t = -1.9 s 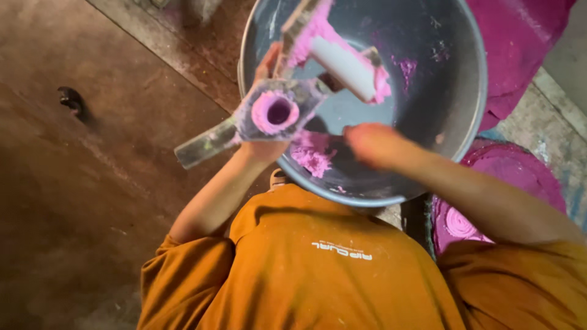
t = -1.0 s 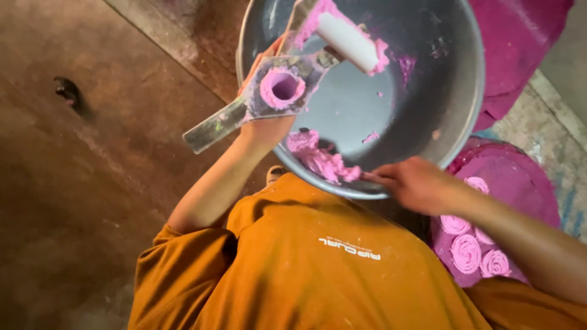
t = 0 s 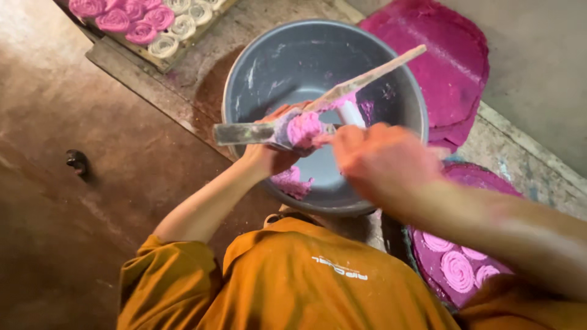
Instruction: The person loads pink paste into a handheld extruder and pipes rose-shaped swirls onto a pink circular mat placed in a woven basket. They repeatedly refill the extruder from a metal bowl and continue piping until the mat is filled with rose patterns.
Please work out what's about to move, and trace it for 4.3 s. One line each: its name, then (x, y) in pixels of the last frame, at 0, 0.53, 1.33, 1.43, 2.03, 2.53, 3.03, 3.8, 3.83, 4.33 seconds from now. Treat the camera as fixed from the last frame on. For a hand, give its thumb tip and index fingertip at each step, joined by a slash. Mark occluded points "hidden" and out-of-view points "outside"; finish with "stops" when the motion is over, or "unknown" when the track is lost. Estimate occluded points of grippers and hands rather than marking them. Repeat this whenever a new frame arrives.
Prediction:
handheld lever extruder with copper nozzle: (301, 126) (310, 131) (269, 101) (278, 111) (299, 91) (342, 134) (381, 200) (477, 211) (492, 212) (481, 198)
flat wooden spatula: (326, 139) (330, 140) (348, 130) (344, 119) (334, 120) (313, 98) (289, 73) stops
round pink mat on woven basket tray: (470, 234) (470, 234) (470, 234) (470, 234) (470, 234) (470, 234) (470, 234) (470, 234) (470, 234) (385, 141)
left hand: (315, 149)/(314, 113) (317, 151)/(314, 110) (293, 108)/(272, 73) (302, 112)/(284, 75) (300, 98)/(286, 53) (321, 169)/(338, 157) (374, 212)/(381, 199) (340, 167)/(333, 120) (332, 172)/(320, 127) (327, 76)/(329, 68)
right hand: (362, 159)/(365, 155) (363, 168)/(364, 161) (388, 164)/(382, 147) (369, 149)/(362, 126) (339, 144)/(336, 122) (395, 154)/(395, 113) (418, 253)/(476, 247) (469, 272)/(444, 202) (475, 277)/(452, 205) (488, 267)/(439, 213)

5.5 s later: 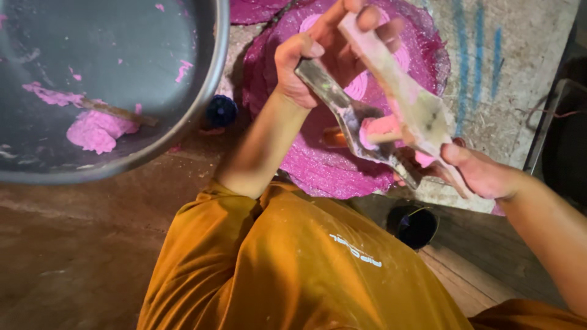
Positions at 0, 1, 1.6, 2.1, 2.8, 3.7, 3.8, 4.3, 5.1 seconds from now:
handheld lever extruder with copper nozzle: (381, 130) (373, 116) (371, 111) (396, 101) (422, 80) (410, 95) (389, 113) (385, 93) (403, 92)
left hand: (313, 53)/(347, 19) outside/(320, 10) outside outside (321, 98)/(321, 62) (329, 45)/(357, 5) (321, 3)/outside outside/(332, 4) outside
right hand: (445, 150)/(420, 158) (423, 146)/(394, 155) (421, 141)/(389, 156) (445, 130)/(409, 142) (460, 134)/(428, 129) (465, 136)/(417, 139) (450, 126)/(407, 136) (422, 113)/(400, 132) (447, 112)/(421, 140)

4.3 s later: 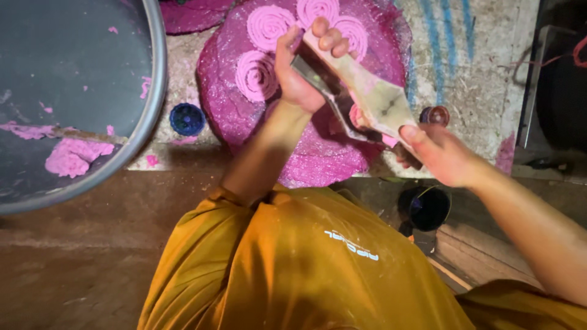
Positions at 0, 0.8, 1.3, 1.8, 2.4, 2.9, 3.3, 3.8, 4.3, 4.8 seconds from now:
handheld lever extruder with copper nozzle: (367, 110) (382, 108) (388, 107) (393, 84) (415, 79) (435, 82) (387, 92) (385, 68) (388, 57) (383, 48)
left hand: (289, 25)/(312, 31) (296, 14)/(328, 24) (302, 7)/(334, 20) outside (314, 120)/(318, 100) (318, 139)/(317, 137) outside/(348, 1) outside/(329, 5) outside outside
right hand: (405, 129)/(388, 147) (426, 128)/(406, 155) (429, 126)/(409, 151) (434, 111)/(404, 123) (452, 115)/(419, 123) (474, 132)/(435, 131) (423, 103)/(396, 119) (408, 85)/(399, 107) (415, 76)/(408, 101) (414, 69)/(406, 92)

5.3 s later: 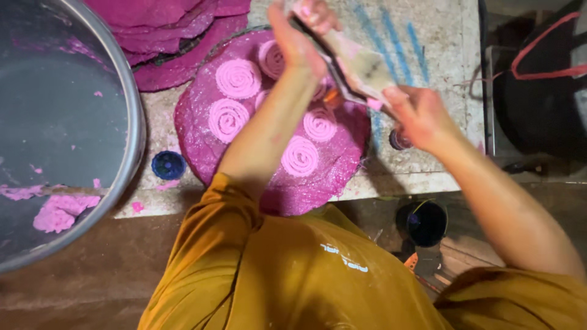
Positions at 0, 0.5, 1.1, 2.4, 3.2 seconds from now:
handheld lever extruder with copper nozzle: (358, 73) (386, 86) (428, 113) (481, 175) (476, 153)
round pink mat on woven basket tray: (272, 119) (272, 119) (272, 119) (394, 96) (362, 70)
left hand: outside/(303, 18) (322, 70)/(335, 49) (355, 127)/(359, 113) (273, 104)/(268, 81) (259, 84)/(259, 65)
right hand: (389, 91)/(386, 106) (419, 109)/(403, 128) (446, 152)/(412, 151) (467, 190)/(485, 198) (405, 84)/(412, 76)

